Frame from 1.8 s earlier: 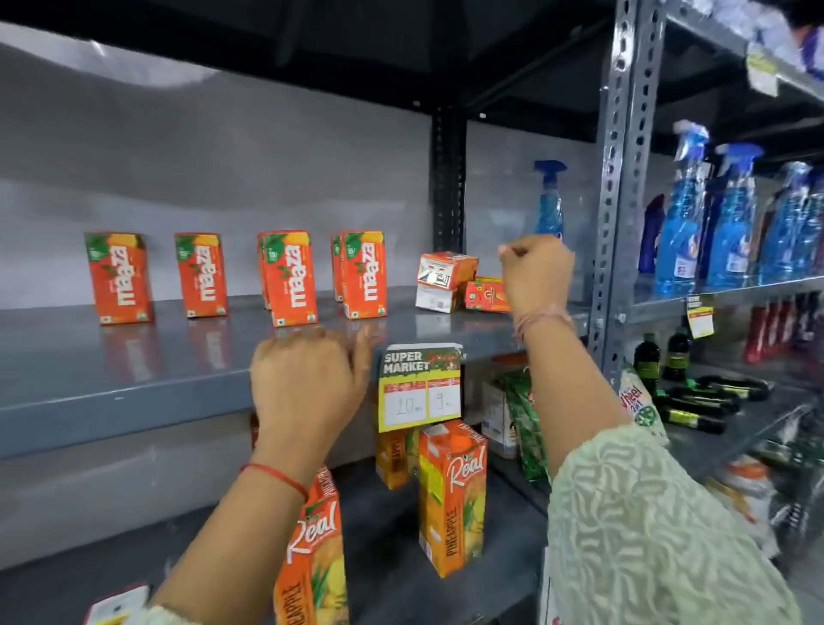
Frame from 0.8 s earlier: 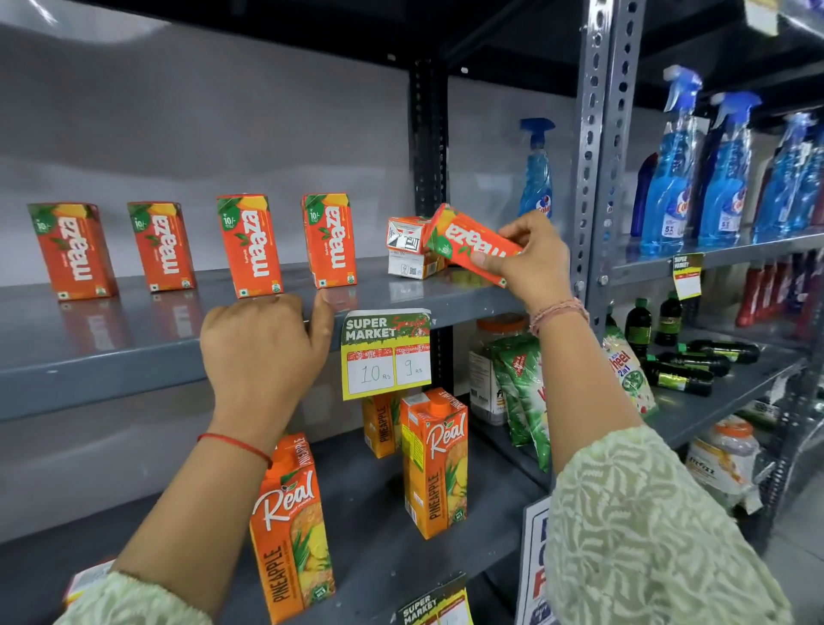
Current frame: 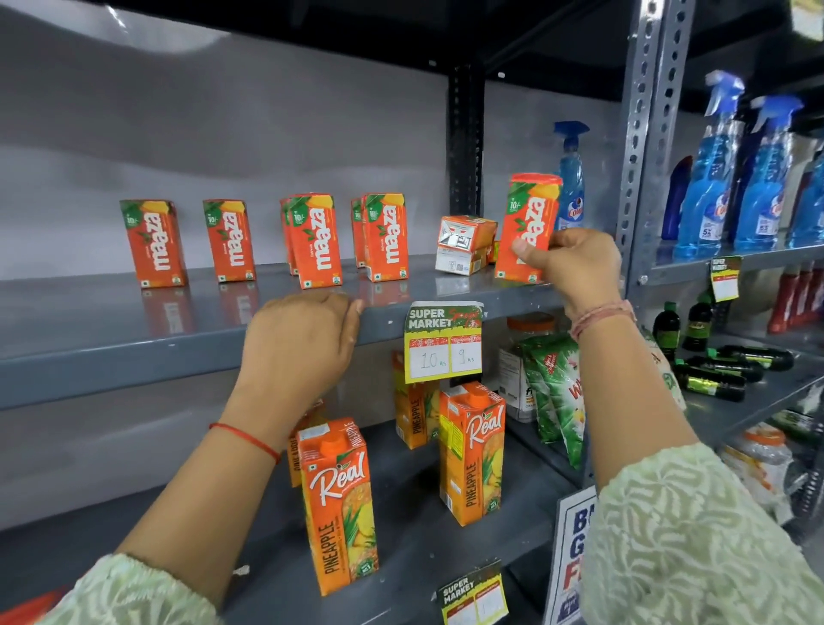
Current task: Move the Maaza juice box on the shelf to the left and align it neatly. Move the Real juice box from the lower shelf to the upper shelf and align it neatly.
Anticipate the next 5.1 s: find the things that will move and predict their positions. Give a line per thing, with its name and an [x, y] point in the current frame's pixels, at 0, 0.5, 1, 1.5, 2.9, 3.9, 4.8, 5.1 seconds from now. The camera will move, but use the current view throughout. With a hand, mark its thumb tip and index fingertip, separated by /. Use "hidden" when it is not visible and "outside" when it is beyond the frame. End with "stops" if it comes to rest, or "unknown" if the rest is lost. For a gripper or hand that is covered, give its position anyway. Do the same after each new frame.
red Maaza juice box: [528, 228] [199, 222] [143, 244] [139, 251] stops
red Maaza juice box: [466, 233] [466, 233] [466, 233] [466, 233] [461, 237] [507, 233] [225, 243] [214, 246]
left hand: [360, 301]/[337, 317] [58, 317]/[26, 382] [55, 321]/[31, 386] [59, 321]/[33, 385] [395, 294]/[380, 322] [388, 297]/[374, 314] [103, 322]/[96, 349] [108, 324]/[100, 348]
right hand: [506, 243]/[524, 242] [178, 247]/[214, 248] [121, 261]/[165, 254] [120, 267]/[168, 261] [444, 250]/[464, 221] [502, 264]/[533, 222] [245, 262]/[249, 240] [228, 269]/[240, 240]

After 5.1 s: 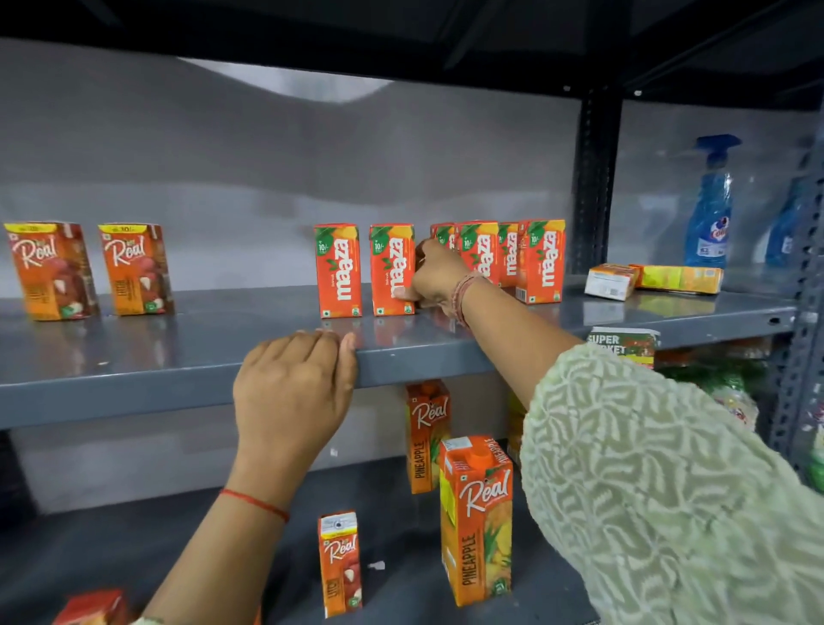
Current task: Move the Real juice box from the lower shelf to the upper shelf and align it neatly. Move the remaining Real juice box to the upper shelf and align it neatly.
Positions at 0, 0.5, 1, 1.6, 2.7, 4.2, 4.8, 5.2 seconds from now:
small orange Real litchi juice box: [613, 281] [613, 281] [609, 284] [634, 259] outside hidden hidden hidden
small orange Real litchi juice box: [680, 278] [680, 278] [680, 278] [680, 278] [680, 278] [680, 278] [644, 278] [632, 284]
left hand: [348, 336]/[328, 354] [349, 330]/[334, 364] [535, 319]/[516, 346] [533, 330]/[510, 337] outside [393, 329]/[381, 354] [469, 311]/[453, 348] [466, 312]/[454, 351]
right hand: [401, 289]/[406, 263] [453, 290]/[457, 268] [616, 243]/[635, 272] [605, 285]/[646, 262] outside/[10, 293] [553, 281]/[549, 276] [683, 283]/[691, 269] [660, 273]/[678, 266]

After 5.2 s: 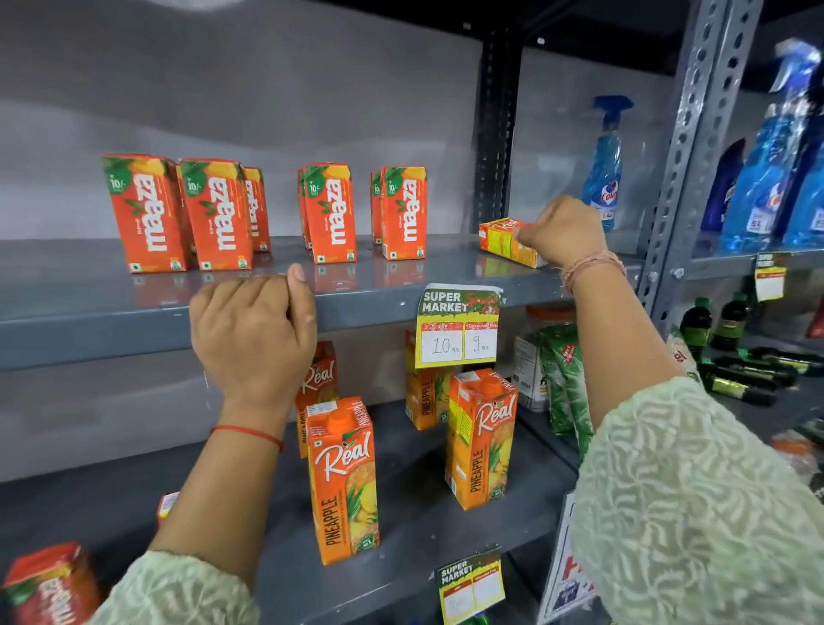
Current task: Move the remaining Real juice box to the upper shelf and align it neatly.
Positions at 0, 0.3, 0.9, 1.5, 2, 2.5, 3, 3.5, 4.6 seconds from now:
small orange Real litchi juice box: [512, 242] [524, 215] [472, 208] outside outside outside outside outside outside
left hand: [283, 264]/[277, 308] [285, 265]/[281, 307] [261, 282]/[248, 309] outside outside outside outside outside outside
right hand: [520, 228]/[540, 222] [527, 225]/[572, 190] [440, 240]/[480, 213] outside outside outside outside outside outside

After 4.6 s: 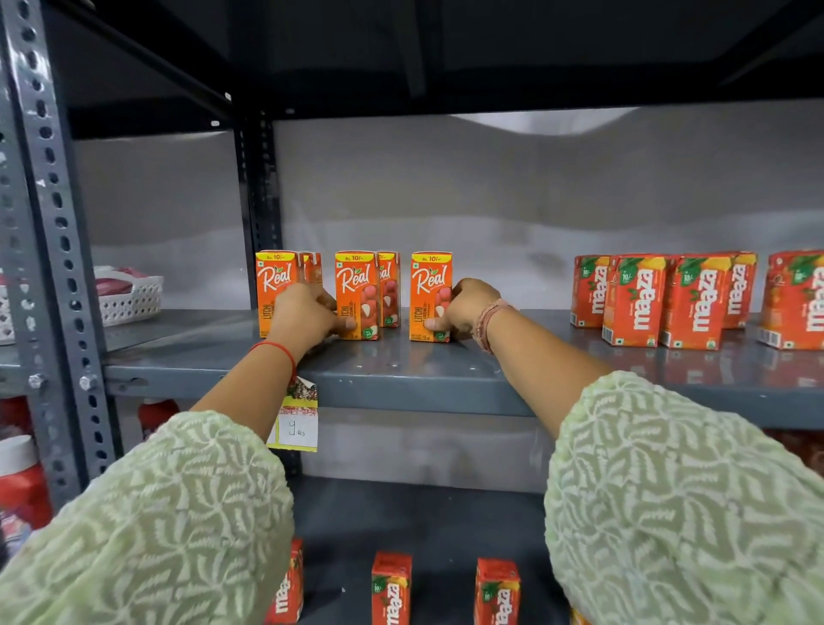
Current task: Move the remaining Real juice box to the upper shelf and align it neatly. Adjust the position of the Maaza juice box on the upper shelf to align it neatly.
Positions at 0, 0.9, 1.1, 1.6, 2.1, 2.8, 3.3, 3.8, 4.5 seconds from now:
left hand: [358, 317]/[337, 310] [368, 325]/[350, 315] [369, 325]/[349, 320] [367, 325]/[346, 321] [523, 306]/[496, 280] [634, 342]/[607, 315] [635, 339]/[607, 320] stops
right hand: [419, 319]/[440, 301] [426, 322]/[450, 309] [428, 323]/[454, 312] [427, 323]/[452, 312] [603, 325]/[606, 305] [674, 335]/[684, 316] [715, 319]/[723, 314] [721, 317]/[732, 306] [738, 320]/[733, 315]

